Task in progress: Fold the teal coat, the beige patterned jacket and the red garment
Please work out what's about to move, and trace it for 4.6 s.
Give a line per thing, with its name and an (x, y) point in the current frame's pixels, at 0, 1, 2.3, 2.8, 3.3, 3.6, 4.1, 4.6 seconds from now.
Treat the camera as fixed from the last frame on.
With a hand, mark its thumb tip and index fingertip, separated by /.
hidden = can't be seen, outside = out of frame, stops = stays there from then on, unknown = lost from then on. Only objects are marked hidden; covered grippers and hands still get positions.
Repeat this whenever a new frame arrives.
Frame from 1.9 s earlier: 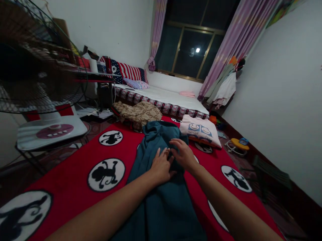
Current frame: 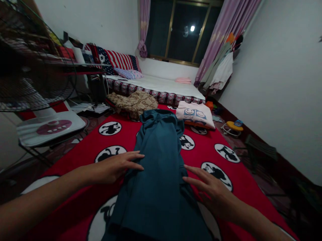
teal coat: (158, 171) (160, 131) (160, 150) (159, 150) (156, 152) (158, 152) stops
right hand: (200, 191)/(184, 180) (177, 130)/(177, 132) (168, 134)/(169, 128) (173, 136)/(177, 128) (162, 144)/(158, 143) (187, 141)/(186, 137) (181, 141)/(183, 137) (178, 138)/(179, 135)

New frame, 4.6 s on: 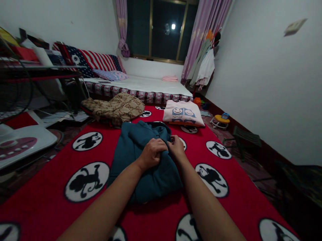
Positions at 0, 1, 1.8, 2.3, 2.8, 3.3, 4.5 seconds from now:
left hand: (161, 151)/(169, 153) (151, 135)/(155, 136) (145, 139)/(144, 130) (150, 133)/(154, 125) (153, 145)/(154, 136) (134, 148)/(123, 134) (124, 189)/(135, 193)
right hand: (168, 142)/(169, 138) (175, 135)/(173, 133) (164, 142)/(165, 139) (162, 137)/(162, 132) (162, 141)/(163, 132) (158, 145)/(161, 136) (137, 137)/(136, 132)

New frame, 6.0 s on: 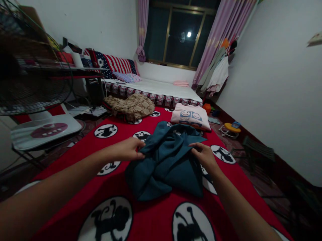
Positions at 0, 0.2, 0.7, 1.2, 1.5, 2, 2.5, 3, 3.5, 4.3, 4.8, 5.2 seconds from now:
teal coat: (168, 159) (172, 149) (177, 155) (176, 155) (176, 158) (178, 159) (177, 157) (176, 157) (174, 155) (171, 156) stops
left hand: (145, 154)/(144, 153) (156, 111)/(157, 114) (169, 146)/(169, 139) (173, 157)/(174, 146) (174, 158)/(173, 145) (163, 151)/(169, 147) (163, 148)/(163, 139) (166, 147)/(168, 147) (165, 146)/(167, 145) (151, 136)/(154, 135) (150, 132)/(151, 132) (158, 123)/(158, 121)
right hand: (192, 149)/(188, 146) (195, 145)/(192, 140) (188, 141)/(183, 135) (161, 122)/(158, 118) (156, 126)/(154, 126) (166, 128)/(158, 124) (170, 125)/(169, 126) (166, 127)/(173, 128) unknown

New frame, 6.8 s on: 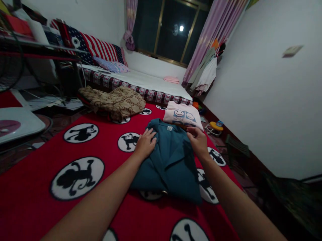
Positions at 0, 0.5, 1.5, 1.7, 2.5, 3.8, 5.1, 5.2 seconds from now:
left hand: (155, 137)/(157, 133) (179, 159)/(178, 153) (181, 167)/(178, 152) (182, 167)/(178, 152) (182, 166)/(181, 151) (161, 136)/(166, 136) (150, 162)/(151, 154) (165, 171)/(167, 158)
right hand: (187, 132)/(186, 128) (194, 141)/(194, 134) (192, 124)/(193, 125) (189, 125)/(189, 124) (181, 131)/(182, 129) (170, 138)/(167, 133) (197, 169)/(197, 158) (194, 161)/(196, 150)

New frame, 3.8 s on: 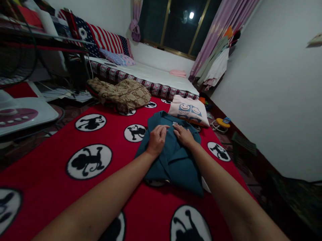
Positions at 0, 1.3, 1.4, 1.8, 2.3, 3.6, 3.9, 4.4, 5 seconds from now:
left hand: (166, 128)/(171, 128) (155, 152)/(156, 145) (169, 161)/(171, 150) (181, 141)/(188, 137) (181, 144)/(189, 141) (182, 145)/(185, 145) (179, 144)/(180, 145) (171, 141)/(176, 136) (154, 161)/(144, 140)
right hand: (174, 132)/(172, 127) (201, 162)/(201, 152) (198, 154)/(201, 145) (195, 139)/(201, 135) (203, 130)/(199, 132) (185, 125)/(182, 124) (190, 129)/(189, 123) (181, 144)/(183, 135) (178, 189)/(175, 172)

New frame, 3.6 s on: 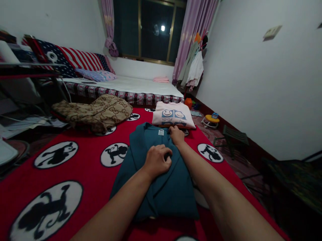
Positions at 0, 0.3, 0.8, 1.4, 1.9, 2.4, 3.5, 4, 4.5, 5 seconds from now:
teal coat: (155, 171) (158, 171) (157, 169) (156, 167) (156, 169) (167, 163) hidden (179, 98) (176, 107) (173, 113)
left hand: (168, 157)/(172, 156) (165, 156)/(167, 157) (155, 155)/(160, 149) (136, 187)/(123, 163) (131, 184)/(128, 171) (168, 185)/(175, 171) (151, 158)/(155, 151) (157, 164)/(162, 157) stops
right hand: (171, 131)/(169, 131) (175, 137)/(173, 129) (168, 155)/(169, 144) (168, 219)/(161, 196) (184, 163)/(189, 158) (162, 147)/(166, 146) unknown

